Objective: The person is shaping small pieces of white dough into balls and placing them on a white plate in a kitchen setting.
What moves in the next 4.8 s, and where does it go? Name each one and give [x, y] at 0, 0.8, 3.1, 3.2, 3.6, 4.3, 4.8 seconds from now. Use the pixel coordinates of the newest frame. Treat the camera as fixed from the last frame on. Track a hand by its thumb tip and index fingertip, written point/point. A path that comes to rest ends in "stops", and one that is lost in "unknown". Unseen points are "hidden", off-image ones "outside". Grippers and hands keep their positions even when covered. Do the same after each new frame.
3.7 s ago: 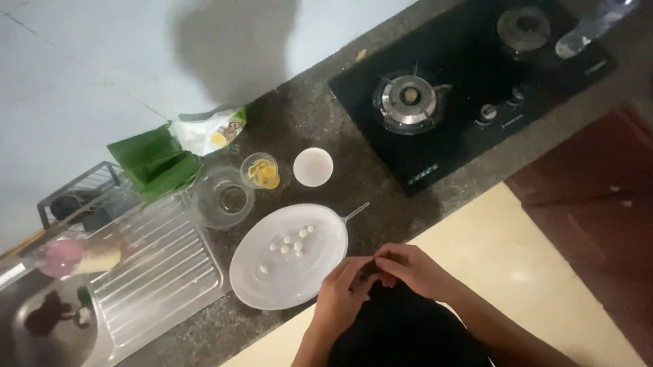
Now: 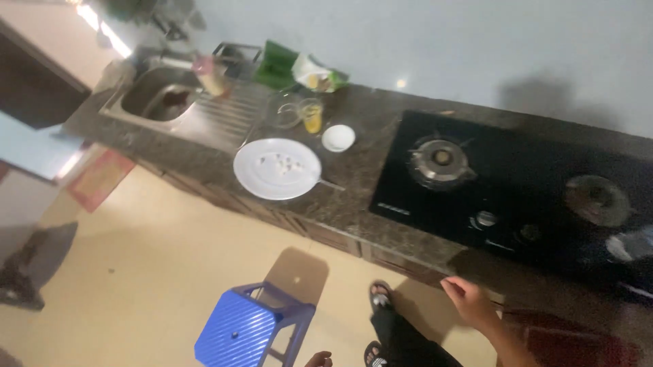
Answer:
blue plastic stool: [253, 326] hidden hidden [273, 238] hidden hidden hidden
small white dough piece: [261, 160] [261, 160] [261, 160] [261, 160] [261, 160] [263, 148] [271, 136]
right hand: [444, 285]/[443, 285] [333, 187]/[333, 188] [274, 168]/[274, 164] [279, 169]/[284, 173] [279, 171]/[283, 171] [274, 167]/[279, 161] [269, 140]/[267, 133]

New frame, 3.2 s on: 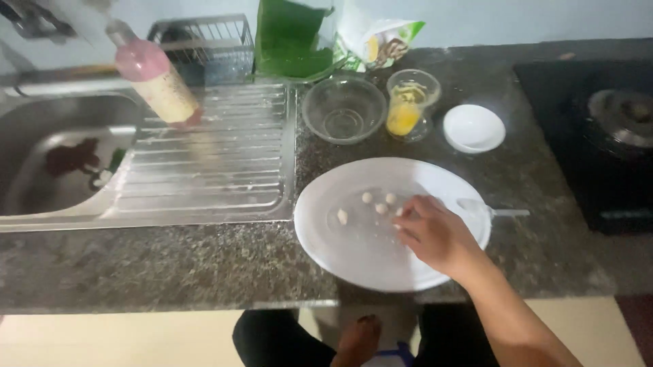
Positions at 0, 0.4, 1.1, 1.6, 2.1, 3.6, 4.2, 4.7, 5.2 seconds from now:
small white dough piece: [342, 216] [342, 216] [362, 203] [391, 172] [395, 180] [401, 178] [411, 177] [417, 191] [410, 194]
left hand: [380, 365]/outside [348, 361]/[359, 347] [373, 208]/[369, 201] [390, 164]/[402, 164] [398, 183]/[407, 171] [395, 193]/[401, 163] [398, 183]/[418, 170] [408, 191]/[425, 175] [419, 197]/[423, 167]
right hand: [402, 233]/[408, 236] [402, 237]/[409, 235] [401, 233]/[394, 217] [397, 181]/[387, 168] [404, 187]/[400, 176] [407, 183]/[395, 181] [423, 171]/[398, 178] [416, 186]/[396, 193] [407, 186]/[397, 192]

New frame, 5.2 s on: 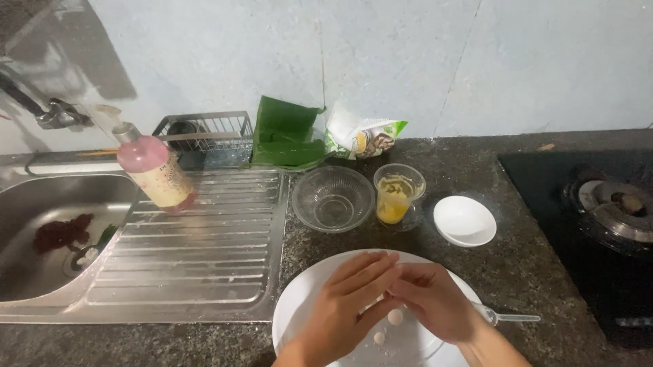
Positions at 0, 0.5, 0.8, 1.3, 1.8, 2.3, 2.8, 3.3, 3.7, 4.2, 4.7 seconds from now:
small white dough piece: [392, 292] [386, 294] [380, 281] [372, 283] [369, 308] [361, 311] [364, 311] [363, 312] [367, 309] stops
left hand: [398, 300]/[400, 268] [397, 297]/[399, 269] [387, 293]/[385, 262] [361, 286]/[369, 295] [369, 316]/[343, 324] [354, 315]/[354, 330] [371, 318]/[355, 333] [360, 320]/[356, 332] [371, 314]/[358, 319] [370, 312]/[359, 318] [358, 310]/[360, 319]
right hand: [390, 279]/[380, 285] [386, 283]/[381, 286] [387, 278]/[378, 279] [383, 287]/[370, 280] [375, 316]/[379, 323] [391, 295]/[372, 295] [388, 309]/[382, 314] [388, 303]/[381, 304] [387, 307]/[383, 307] [389, 300]/[387, 306] [390, 298]/[379, 299]

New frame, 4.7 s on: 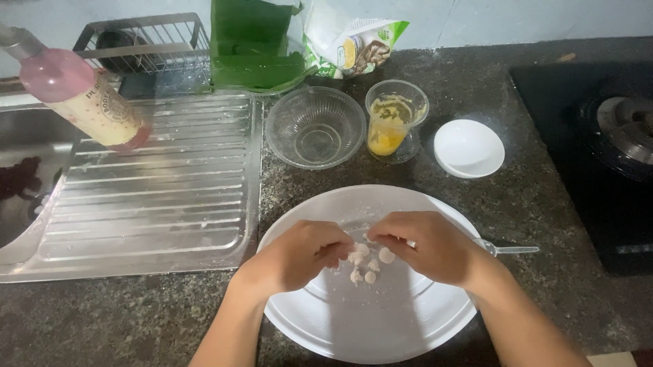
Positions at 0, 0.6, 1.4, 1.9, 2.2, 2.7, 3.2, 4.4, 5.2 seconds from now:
small white dough piece: [356, 246] [358, 243] [362, 250] [358, 244] [361, 245] [356, 245] [360, 248] [349, 261] [357, 262]
left hand: [344, 252]/[346, 260] [353, 250]/[358, 245] [356, 259]/[359, 262] [347, 251]/[360, 253] [353, 255]/[365, 251] [350, 248]/[349, 250] [353, 254]/[354, 248] [343, 271]/[342, 269] [355, 270]/[346, 267]
right hand: [380, 239]/[368, 239] [378, 240]/[365, 235] [379, 249]/[374, 249] [372, 243]/[358, 234] [368, 252]/[358, 244] [379, 246]/[368, 247] [369, 255]/[366, 253] [373, 255]/[372, 252] [377, 266]/[377, 267]

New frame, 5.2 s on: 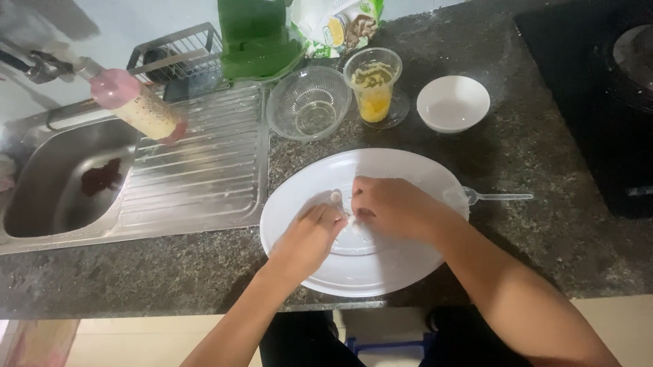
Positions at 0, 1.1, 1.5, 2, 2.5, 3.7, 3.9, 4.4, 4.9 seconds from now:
left hand: [343, 222]/[337, 221] [334, 223]/[337, 217] [332, 242]/[332, 222] [335, 221]/[340, 221] [347, 223]/[349, 215] [331, 216]/[336, 214] [337, 218]/[345, 211] [340, 213]/[343, 203] [339, 219]/[344, 207]
right hand: [357, 216]/[361, 218] [357, 206]/[352, 204] [346, 213]/[351, 217] [342, 213]/[348, 217] [358, 208]/[352, 209] [350, 205]/[350, 205] stops

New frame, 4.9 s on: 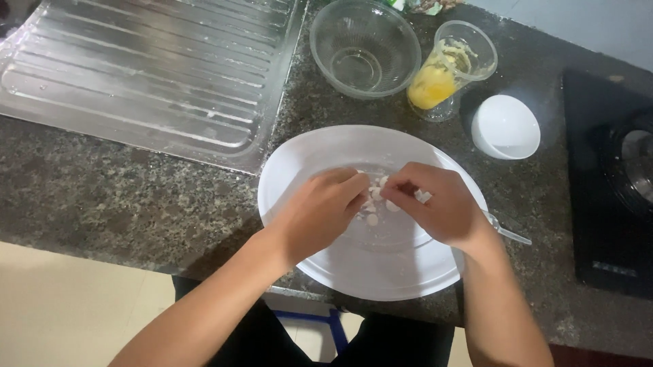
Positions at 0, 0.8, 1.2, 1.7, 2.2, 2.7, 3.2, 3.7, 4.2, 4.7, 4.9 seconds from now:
small white dough piece: [371, 191] [360, 188] [368, 192] [365, 195] [366, 190] [376, 188] [372, 192] [367, 196] [335, 203] [340, 196] [358, 197]
left hand: [356, 199]/[366, 187] [349, 193]/[354, 191] [353, 208]/[360, 196] [361, 198]/[355, 204] [354, 198]/[359, 197] [367, 199]/[372, 195] [365, 197]/[361, 202] [360, 199]/[357, 200] [331, 222]/[337, 199] [334, 202]/[334, 203] [355, 211]/[357, 197]
right hand: [387, 192]/[383, 191] [385, 198]/[375, 193] [376, 202]/[374, 195] [364, 211]/[366, 205] [371, 197]/[377, 201] [376, 193]/[376, 200] [377, 197]/[374, 197] [373, 200]/[375, 200] [378, 199]/[373, 195] [374, 202]/[369, 190] [381, 192]/[376, 186]

